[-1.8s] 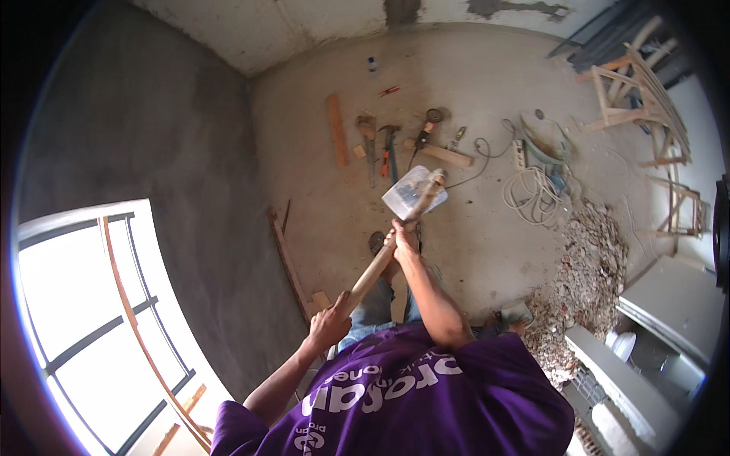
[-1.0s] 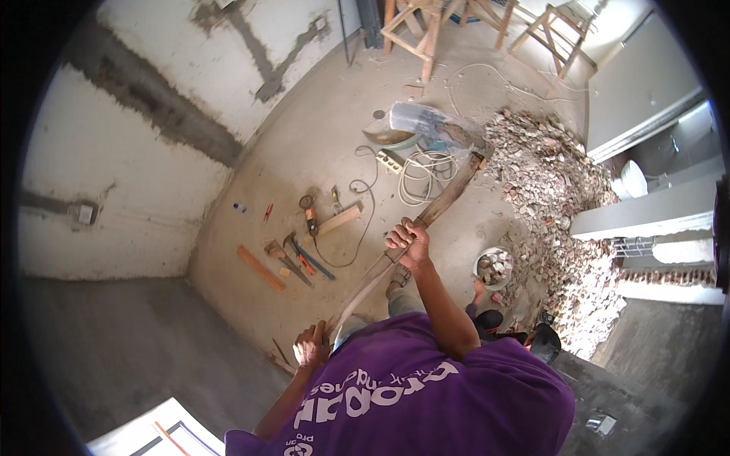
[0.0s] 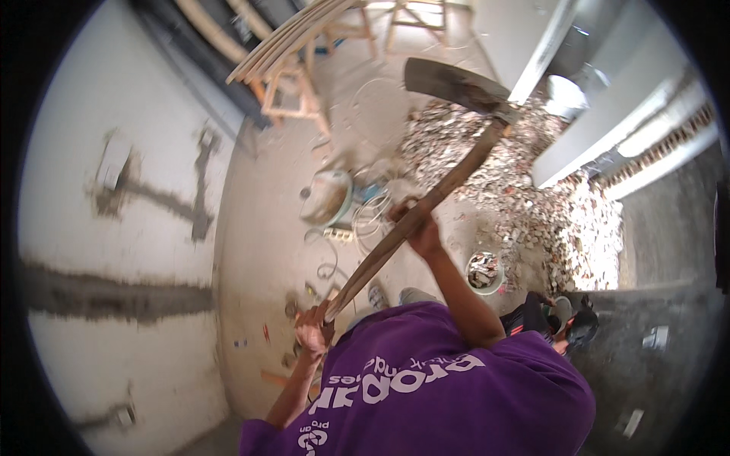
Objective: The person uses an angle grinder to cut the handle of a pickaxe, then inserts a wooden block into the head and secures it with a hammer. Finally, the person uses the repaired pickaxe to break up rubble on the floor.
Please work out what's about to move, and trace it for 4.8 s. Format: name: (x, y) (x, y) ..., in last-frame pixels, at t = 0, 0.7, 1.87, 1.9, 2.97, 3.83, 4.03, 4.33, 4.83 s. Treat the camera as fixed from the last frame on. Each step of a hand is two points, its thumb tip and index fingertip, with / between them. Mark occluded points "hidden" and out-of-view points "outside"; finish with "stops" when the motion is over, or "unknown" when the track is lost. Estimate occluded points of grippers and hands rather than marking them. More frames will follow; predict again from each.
hoe with wooden handle and metal blade: (433, 199) (469, 167) (510, 121) (513, 122) (528, 105) (534, 95) (535, 97) (537, 108) (581, 142)
left hand: (328, 317)/(327, 302) (403, 217)/(395, 212) (370, 75)/(366, 78) (357, 70)/(352, 74) (455, 46)/(452, 48) (525, 82)/(514, 85) (524, 74)/(516, 75) (523, 75)/(519, 76) (561, 129)/(560, 129)
right hand: (424, 200)/(407, 204) (452, 171)/(444, 179) (503, 124)/(498, 126) (506, 124)/(500, 127) (518, 103)/(516, 104) (526, 80)/(517, 82) (524, 85)/(522, 90) (528, 95)/(527, 95) (569, 135)/(568, 139)

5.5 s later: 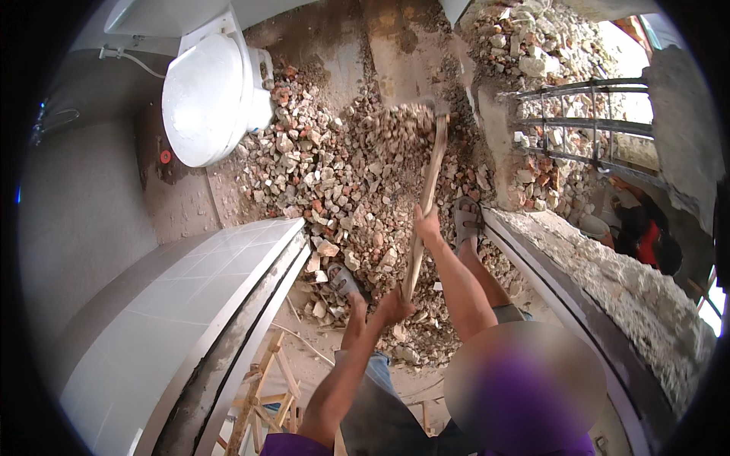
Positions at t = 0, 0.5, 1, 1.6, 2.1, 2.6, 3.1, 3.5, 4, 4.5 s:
hoe with wooden handle and metal blade: (429, 192) (417, 273) (408, 315) (436, 361) (448, 382) (451, 384) (456, 367) (474, 304) (478, 163) (467, 230)
left hand: (413, 304)/(401, 285) (374, 378)/(369, 362) (381, 402)/(375, 386) (317, 387)/(311, 387) (339, 441)/(329, 436) (403, 449)/(397, 439) (440, 440)/(435, 433) (481, 399)/(472, 389) (497, 227)/(488, 225) (489, 305)/(486, 306)
right hand: (416, 204)/(427, 204) (399, 289)/(405, 294) (380, 361)/(380, 366) (418, 381)/(416, 383) (428, 406)/(427, 407) (429, 411)/(426, 408) (443, 374)/(442, 377) (463, 317)/(470, 305) (469, 174)/(483, 160) (467, 255)/(482, 236)

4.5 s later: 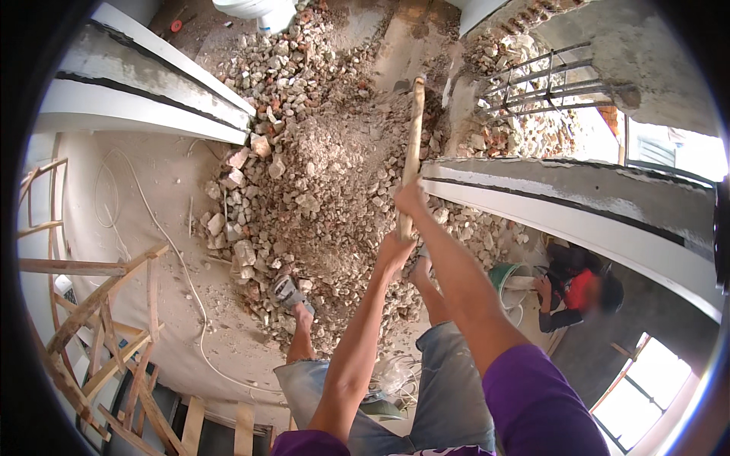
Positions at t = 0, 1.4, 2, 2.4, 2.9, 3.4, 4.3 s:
hoe with wooden handle and metal blade: (413, 150) (377, 300) (431, 109) (416, 158) (393, 234) (391, 259) (422, 106)
left hand: (415, 240)/(411, 245) (388, 425)/(382, 424) (436, 177)/(426, 177) (417, 241)/(406, 246) (380, 342)/(370, 337) (381, 382)/(370, 377) (422, 194)/(413, 181)
right hand: (402, 185)/(423, 175) (373, 288)/(375, 289) (414, 134)/(428, 137) (400, 194)/(413, 196) (370, 289)/(383, 290) (392, 238)/(391, 247) (405, 115)/(416, 116)

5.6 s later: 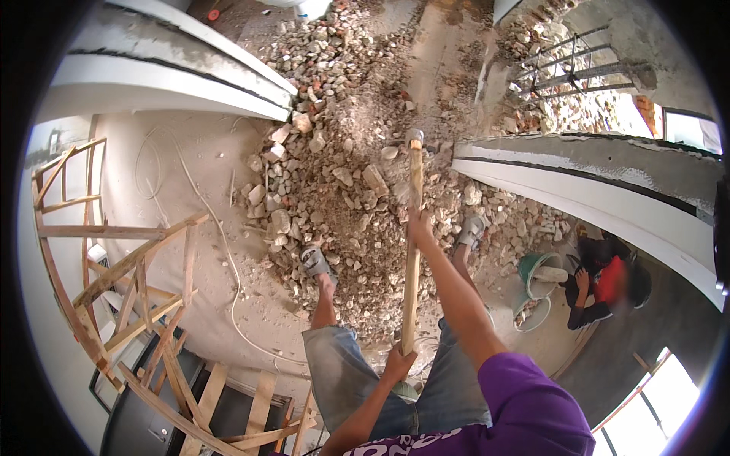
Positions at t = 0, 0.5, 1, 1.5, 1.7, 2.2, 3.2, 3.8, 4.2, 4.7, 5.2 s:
hoe with wooden handle and metal blade: (414, 228) (415, 277) (454, 113) (436, 153) (418, 184) (421, 240) (429, 305) (416, 135) (395, 70) (386, 86) (393, 178)
left hand: (414, 353)/(409, 348) (425, 388)/(413, 385) (455, 197)/(452, 191) (422, 242)/(417, 230) (413, 281)/(407, 275) (414, 354)/(405, 343) (421, 411)/(418, 411) (403, 250)/(392, 239) (375, 113)/(369, 113) (353, 146)/(346, 139) (368, 273)/(360, 263)
right hand: (411, 204)/(414, 213) (416, 280)/(415, 289) (443, 105)/(459, 106) (429, 155)/(445, 158) (410, 192)/(428, 190) (420, 233)/(432, 233) (427, 291)/(425, 298) (401, 169)/(403, 170) (376, 87)/(394, 80) (358, 108)/(381, 97) (375, 201)/(392, 197)

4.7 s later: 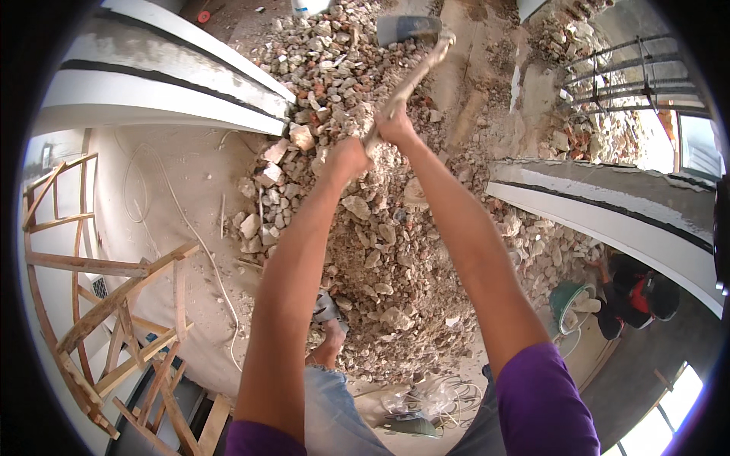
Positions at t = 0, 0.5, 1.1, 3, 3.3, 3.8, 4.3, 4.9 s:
hoe with wooden handle and metal blade: (408, 87) (420, 210) (468, 317) (493, 369) (491, 392) (490, 406) (478, 430) (472, 437)
left hand: (367, 168)/(357, 159) (392, 332)/(380, 319) (462, 435)/(444, 426) (512, 433)/(500, 423) (516, 446)/(506, 437) (529, 446)/(521, 433) outside/(514, 454) outside
right hand: (371, 116)/(400, 101) (398, 240)/(418, 233) (451, 368)/(467, 356) (483, 368)/(486, 369) (486, 388)/(487, 389) (490, 380)/(492, 381) (516, 393)/(520, 396) (492, 395)/(496, 398)

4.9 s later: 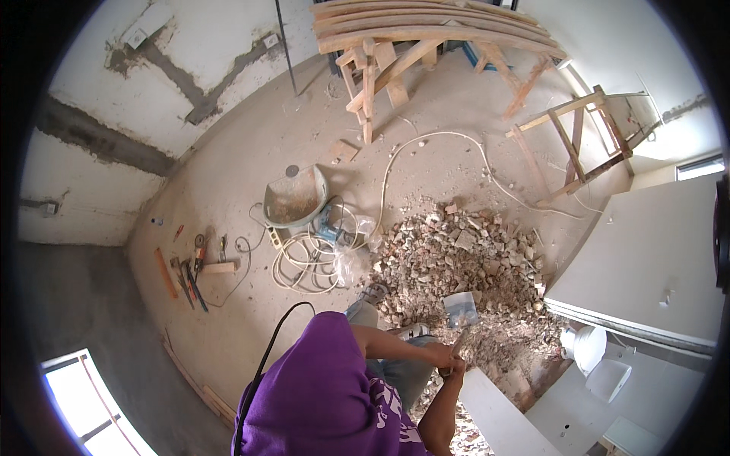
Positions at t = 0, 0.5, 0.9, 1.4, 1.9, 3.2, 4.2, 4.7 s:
hoe with wooden handle and metal blade: (460, 341) (458, 344) (453, 343) (397, 369) (261, 336) (135, 252) (122, 265) (132, 264)
left hand: (462, 363)/(443, 361) (378, 304)/(368, 300) (306, 306)/(298, 312) (338, 314)/(339, 315) (259, 294)/(262, 302) (102, 238)/(108, 248) (94, 221)/(96, 220) (108, 210)/(117, 210)
right hand: (458, 352)/(453, 353) (463, 348)/(460, 350) (461, 351)/(457, 353) (376, 424)/(380, 417) (323, 442)/(334, 422) (233, 378)/(244, 381) (239, 429)/(245, 424) (232, 413)/(237, 402)

